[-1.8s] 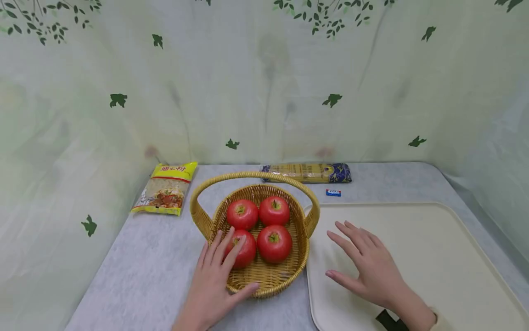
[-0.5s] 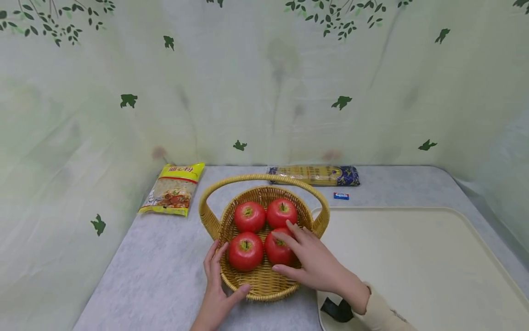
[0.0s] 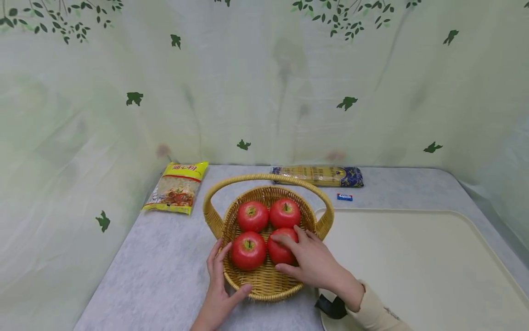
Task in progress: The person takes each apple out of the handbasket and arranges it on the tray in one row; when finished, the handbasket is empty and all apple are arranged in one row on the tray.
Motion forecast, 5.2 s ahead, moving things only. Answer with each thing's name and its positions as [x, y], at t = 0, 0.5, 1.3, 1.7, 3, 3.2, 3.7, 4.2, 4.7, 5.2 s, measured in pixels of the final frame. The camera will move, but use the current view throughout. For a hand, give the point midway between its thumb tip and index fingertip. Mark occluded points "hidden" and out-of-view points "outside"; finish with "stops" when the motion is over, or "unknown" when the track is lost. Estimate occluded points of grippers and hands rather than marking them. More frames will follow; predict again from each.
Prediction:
red apple: [283, 246] [282, 246] [281, 244] [285, 247] [362, 240] [360, 242] [353, 252] [351, 254] stops
right hand: [266, 252] [266, 250] [264, 245] [269, 245] [354, 239] [349, 240] [339, 249] [337, 249] [331, 247] [333, 246]

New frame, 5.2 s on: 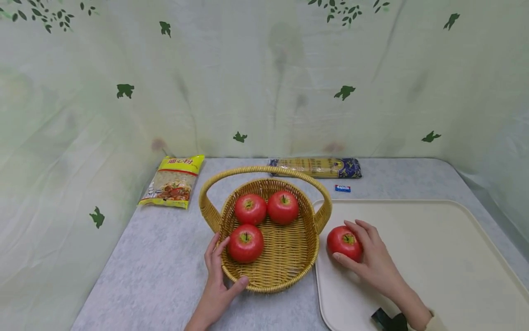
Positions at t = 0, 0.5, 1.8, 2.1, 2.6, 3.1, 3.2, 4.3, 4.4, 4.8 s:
red apple: [246, 244] [246, 244] [246, 244] [244, 245] [244, 245] [252, 247] [252, 248] [260, 250] [263, 250] [267, 246]
right hand: [331, 238] [306, 248] [235, 246] [233, 246] [233, 245] [242, 247] [241, 247] [249, 250] [251, 251] [255, 247]

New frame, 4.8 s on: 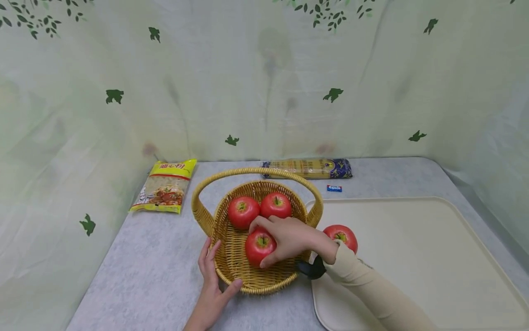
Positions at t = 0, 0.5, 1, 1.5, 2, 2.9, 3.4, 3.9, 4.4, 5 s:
red apple: [261, 247] [265, 243] [288, 245] [332, 236] [377, 222] [379, 237] [378, 239] stops
right hand: [248, 248] [252, 243] [277, 246] [327, 234] [372, 219] [370, 230] [368, 233] [368, 233] [368, 231] [321, 237]

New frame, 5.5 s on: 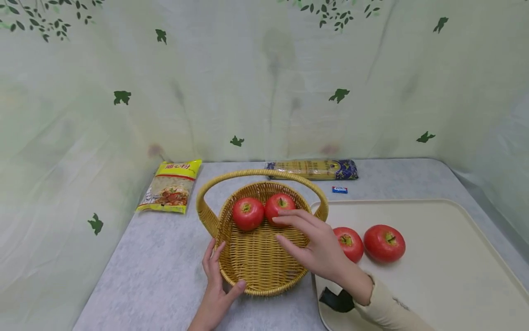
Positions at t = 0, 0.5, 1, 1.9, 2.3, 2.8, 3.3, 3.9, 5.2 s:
red apple: [280, 209] [280, 209] [278, 208] [277, 223] [278, 229] [278, 233] [271, 233] [274, 237] [321, 244]
right hand: [268, 229] [257, 212] [259, 210] [262, 223] [262, 231] [261, 235] [255, 231] [255, 235] [311, 243]

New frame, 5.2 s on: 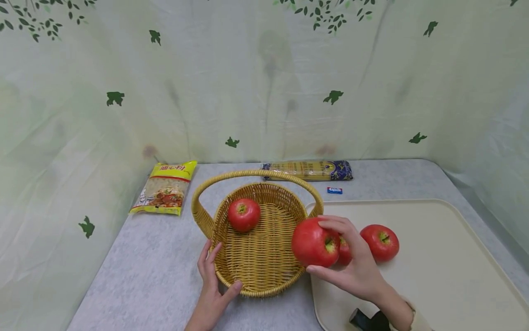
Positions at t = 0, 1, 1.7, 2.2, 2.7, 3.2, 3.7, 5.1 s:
red apple: [316, 244] [400, 224] [423, 228] [421, 236] [419, 241] stops
right hand: [307, 243] [395, 219] [418, 219] [414, 224] [411, 229] [408, 233] [406, 232] [299, 234]

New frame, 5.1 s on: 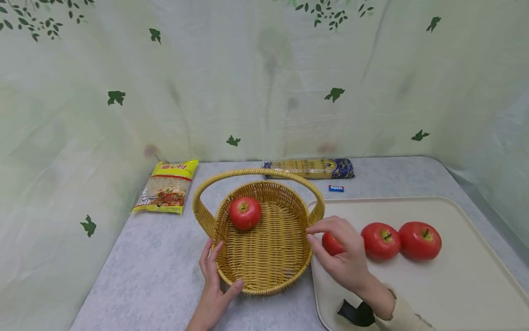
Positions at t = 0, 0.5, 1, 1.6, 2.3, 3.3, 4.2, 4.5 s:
red apple: [246, 212] [246, 212] [246, 212] [243, 214] [246, 221] [255, 233] [261, 230] [271, 232]
right hand: [301, 233] [242, 230] [231, 209] [230, 210] [235, 223] [241, 234] [246, 229] [255, 232]

